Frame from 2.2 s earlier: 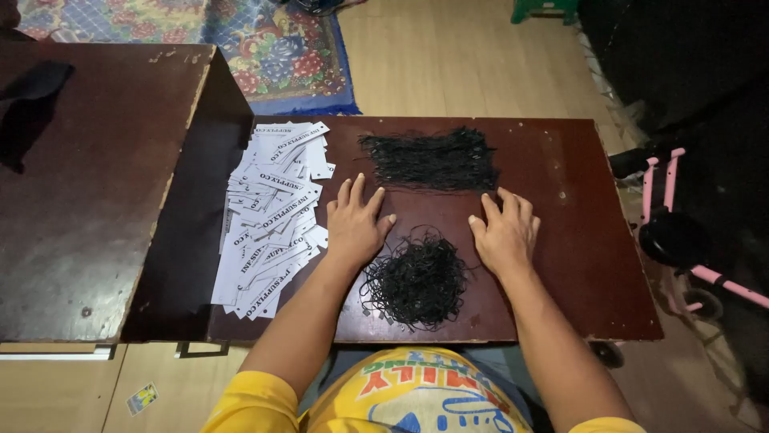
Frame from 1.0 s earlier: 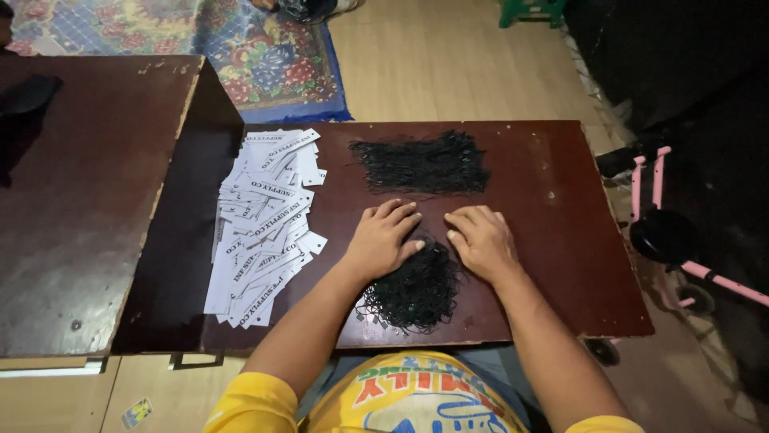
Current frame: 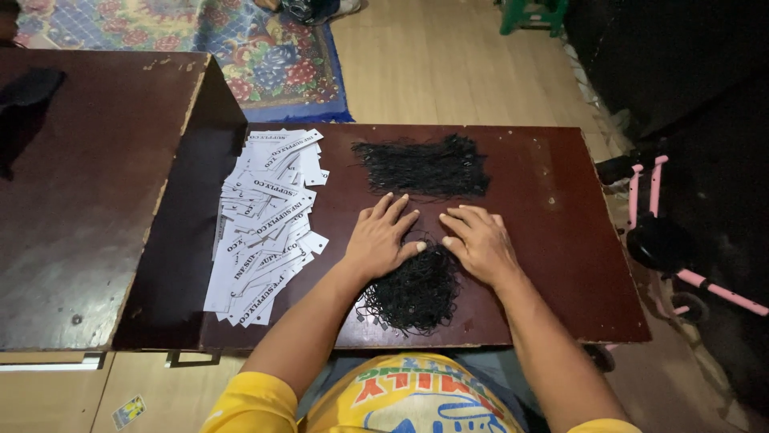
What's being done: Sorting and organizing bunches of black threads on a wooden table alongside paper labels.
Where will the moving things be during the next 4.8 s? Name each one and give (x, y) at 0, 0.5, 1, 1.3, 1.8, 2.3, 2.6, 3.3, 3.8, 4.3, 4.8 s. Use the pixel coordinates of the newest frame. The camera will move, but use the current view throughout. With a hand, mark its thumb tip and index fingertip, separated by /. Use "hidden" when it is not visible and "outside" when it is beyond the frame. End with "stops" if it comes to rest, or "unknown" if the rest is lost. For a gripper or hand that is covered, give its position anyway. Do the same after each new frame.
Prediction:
single black thread: hidden hidden hidden hidden (425, 231) (426, 239) (425, 243) (439, 236) (438, 224) (433, 218) (429, 213)
left hand: (424, 249)/(416, 214) (426, 247)/(421, 217) (394, 242)/(389, 236) (396, 239)/(388, 233) (410, 236)/(404, 237) (427, 248)/(427, 235) (428, 249)/(427, 234) (423, 248)/(424, 245) (404, 229)/(404, 232) (396, 222)/(397, 226) (383, 212)/(382, 214)
right hand: (443, 239)/(441, 219) (439, 241)/(439, 215) (459, 227)/(458, 212) (458, 226)/(458, 212) (443, 240)/(437, 225) (424, 248)/(427, 245) (423, 248)/(427, 251) (458, 227)/(458, 226) (481, 216)/(478, 210) (478, 220)/(479, 215) (483, 218)/(484, 213)

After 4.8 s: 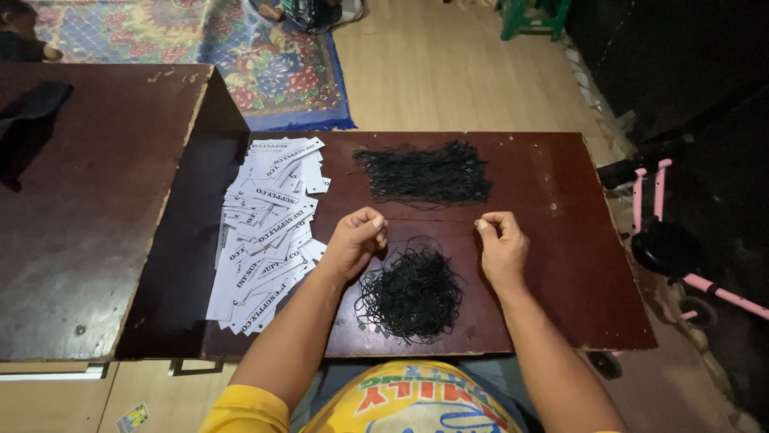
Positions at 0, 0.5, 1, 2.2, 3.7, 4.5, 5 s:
left hand: (384, 219)/(384, 222) (383, 227)/(370, 227) (370, 222)/(370, 217) (370, 232)/(374, 220) (390, 238)/(390, 216) (403, 239)/(395, 209) (425, 244)/(424, 218)
right hand: (484, 224)/(485, 219) (479, 229)/(479, 225) (492, 229)/(487, 219) (483, 231)/(479, 220) (472, 234)/(469, 218) (471, 233)/(472, 213) (449, 241)/(444, 217)

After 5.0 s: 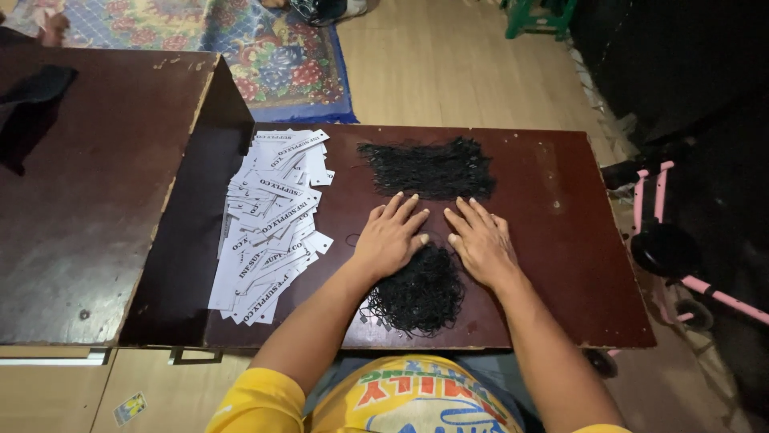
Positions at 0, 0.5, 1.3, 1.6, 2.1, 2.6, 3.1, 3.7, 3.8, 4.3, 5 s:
single black thread: hidden hidden (450, 250) (427, 245) (434, 235) (426, 228) (437, 242) (430, 217) stops
left hand: (427, 239)/(426, 213) (414, 228)/(418, 214) (413, 227)/(417, 211) (439, 254)/(434, 208) (425, 241)/(424, 242) (402, 226)/(404, 215) (433, 250)/(434, 251) (386, 214)/(375, 217) (385, 217)/(374, 218) (378, 216)/(374, 209) (371, 225)/(373, 214)
right hand: (451, 236)/(447, 212) (463, 271)/(458, 261) (464, 253)/(461, 255) (425, 244)/(428, 238) (447, 227)/(448, 224) (465, 218)/(465, 212) (451, 224)/(451, 224) (479, 217)/(482, 212) (475, 219)/(477, 215) (486, 216)/(486, 212) (493, 226)/(484, 217)

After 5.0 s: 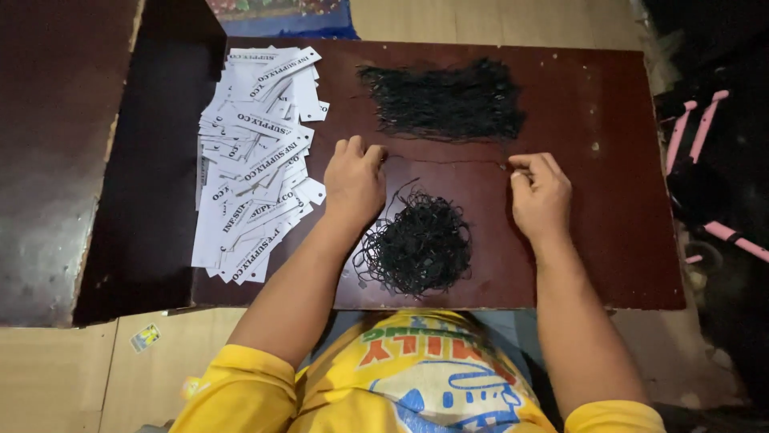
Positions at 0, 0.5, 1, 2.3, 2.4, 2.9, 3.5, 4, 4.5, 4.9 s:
left hand: (378, 170)/(381, 158) (389, 173)/(390, 158) (388, 177)/(388, 149) (399, 179)/(387, 148) (402, 177)/(387, 145) (433, 197)/(430, 166) (433, 188)/(429, 156) (416, 186)/(422, 161) (379, 158)/(390, 146) (395, 215)/(389, 203)
right hand: (521, 175)/(512, 163) (514, 175)/(504, 171) (512, 177)/(505, 169) (505, 176)/(509, 161) (502, 174)/(510, 159) (482, 186)/(482, 164) (477, 185)/(481, 160) (471, 201)/(468, 197) (454, 221)/(447, 218) (470, 197)/(463, 193)

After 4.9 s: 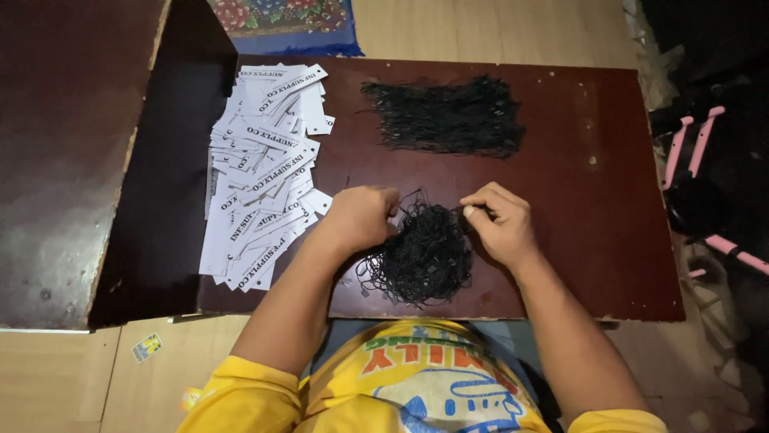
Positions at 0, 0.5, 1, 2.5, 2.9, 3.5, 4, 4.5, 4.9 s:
single black thread: hidden hidden hidden (442, 206) (451, 208) (453, 201) (449, 174) (446, 179) (441, 176)
left hand: (394, 226)/(389, 215) (386, 235)/(383, 217) (395, 204)/(387, 198) (428, 211)/(451, 190) (460, 239)/(462, 193) (437, 212)/(442, 205) (395, 171)/(397, 176) (390, 174)/(378, 177) (389, 174)/(379, 175)
right hand: (467, 208)/(461, 204) (466, 205)/(458, 203) (466, 206)/(459, 204) (452, 206)/(448, 203) (460, 208)/(455, 205) (475, 192)/(471, 190) (516, 180)/(510, 181) (508, 180)/(508, 176) (498, 181)/(500, 178)

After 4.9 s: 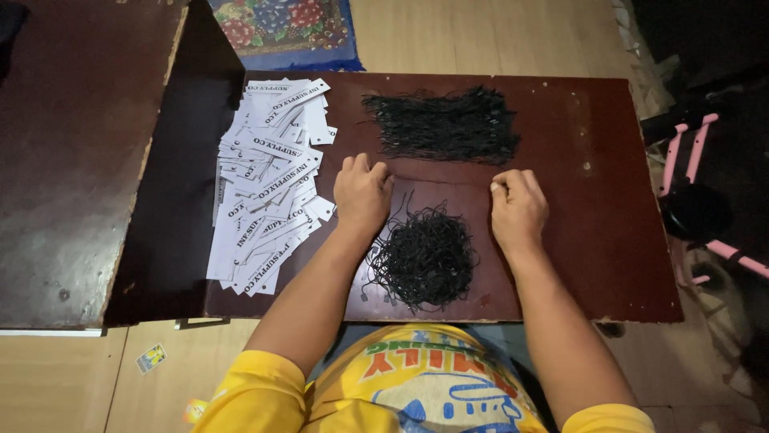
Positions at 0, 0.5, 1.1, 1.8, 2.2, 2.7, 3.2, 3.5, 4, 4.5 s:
tangled clump of black threads: (424, 257) (424, 257) (424, 257) (424, 257) (424, 257) (424, 257) (423, 258) (424, 254) (422, 246) (421, 241)
left hand: (391, 180)/(380, 181) (377, 175)/(378, 168) (377, 191)/(378, 189) (402, 186)/(390, 162) (403, 186)/(392, 158) (427, 228)/(409, 208) (428, 243)/(412, 221) (423, 214)/(418, 210) (438, 254)/(447, 223) (432, 212)/(438, 203)
right hand: (496, 185)/(498, 182) (515, 186)/(511, 178) (496, 193)/(490, 185) (483, 190)/(504, 171) stops

